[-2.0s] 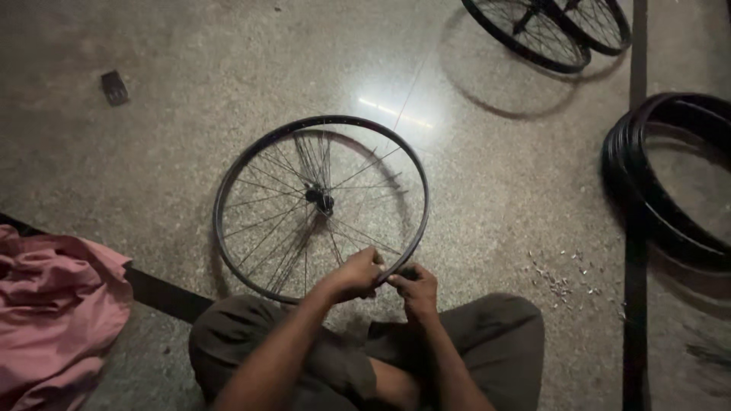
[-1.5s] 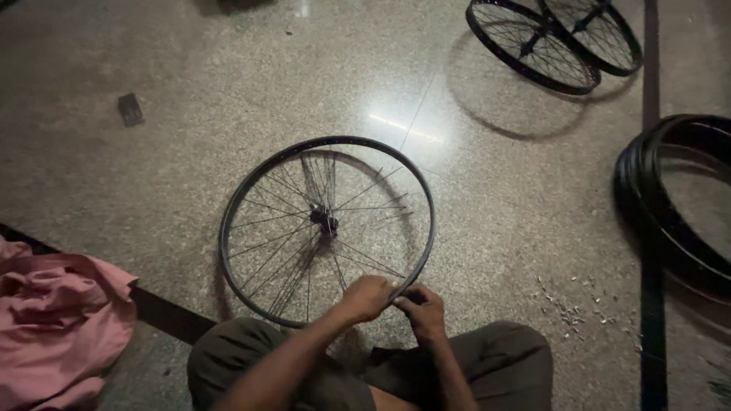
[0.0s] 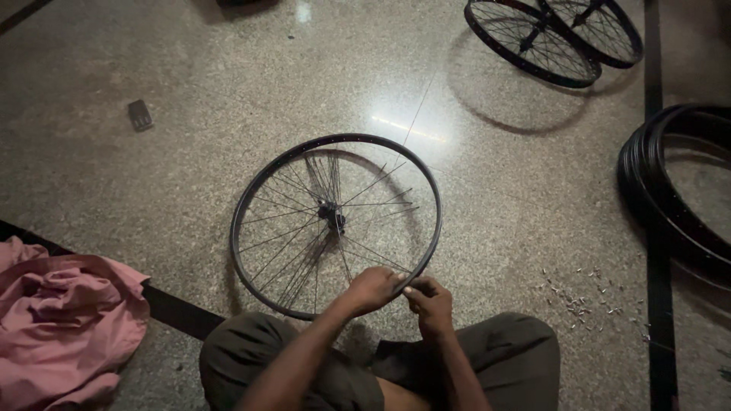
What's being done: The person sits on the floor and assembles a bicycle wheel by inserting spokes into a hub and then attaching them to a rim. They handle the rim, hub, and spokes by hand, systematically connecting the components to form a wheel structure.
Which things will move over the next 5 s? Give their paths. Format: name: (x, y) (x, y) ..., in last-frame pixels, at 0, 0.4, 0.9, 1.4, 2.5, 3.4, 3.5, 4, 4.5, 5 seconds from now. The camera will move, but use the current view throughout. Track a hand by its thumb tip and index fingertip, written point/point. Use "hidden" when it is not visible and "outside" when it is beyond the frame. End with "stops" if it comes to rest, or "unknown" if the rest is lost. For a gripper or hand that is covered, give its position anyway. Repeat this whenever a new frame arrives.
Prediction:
left hand: (401, 277)/(390, 287) (388, 297)/(382, 298) (375, 302)/(366, 302) (367, 246)/(363, 257) (351, 232)/(352, 237) (376, 269)/(376, 277) (375, 269)/(374, 271) (348, 238)/(352, 241) (352, 233)/(352, 235) (357, 233)/(358, 235)
right hand: (407, 289)/(408, 285) (398, 297)/(401, 292) (386, 305)/(389, 303) (376, 207)/(379, 208) (363, 248)/(370, 244) (429, 272)/(424, 265) (431, 269)/(427, 263) (419, 251)/(414, 255) (361, 239)/(363, 243) (373, 190)/(378, 185)

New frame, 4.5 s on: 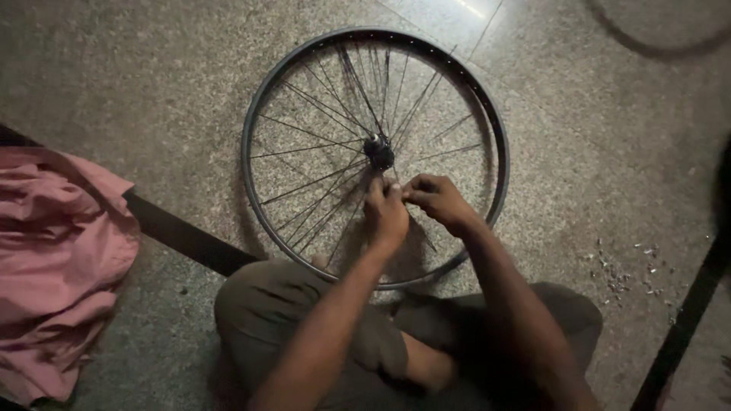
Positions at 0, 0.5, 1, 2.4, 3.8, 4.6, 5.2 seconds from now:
partly laced bicycle wheel: (376, 156) (377, 155) (379, 153) (388, 160) (355, 169) (356, 173) (381, 188)
left hand: (395, 184)/(393, 186) (402, 188)/(402, 189) (399, 183)/(403, 193) (427, 255)/(424, 250) (432, 235)/(424, 228) (430, 243)/(425, 243) (438, 269)/(433, 273)
right hand: (406, 195)/(406, 198) (434, 134)/(441, 127) (447, 173)/(458, 175) (508, 226)/(501, 228) (439, 258)/(441, 255) (433, 265)/(434, 264) (436, 285)/(448, 284)

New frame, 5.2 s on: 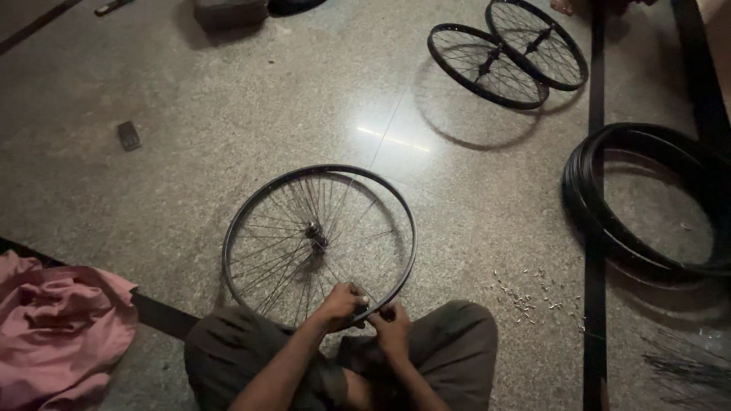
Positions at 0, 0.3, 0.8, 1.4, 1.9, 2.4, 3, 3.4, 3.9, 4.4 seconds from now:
partly laced bicycle wheel: (318, 243) (323, 249) (328, 258) (331, 245) (320, 230) (318, 228) (317, 230) stops
left hand: (369, 298)/(366, 303) (373, 303)/(371, 304) (375, 314)/(373, 319) (369, 297)/(358, 292) (373, 291)/(369, 295) (373, 287)/(364, 288) (366, 285)/(361, 293) (370, 285)/(364, 291) (363, 287)/(358, 295) (363, 295)/(356, 298)
right hand: (370, 313)/(381, 312) (377, 322)/(380, 319) (375, 330)/(379, 328) (378, 319)/(381, 317) (378, 302)/(378, 293) (376, 298)/(377, 293) (373, 298)/(374, 293) (374, 298)/(373, 293) (397, 287)/(394, 285) (408, 274)/(407, 270)

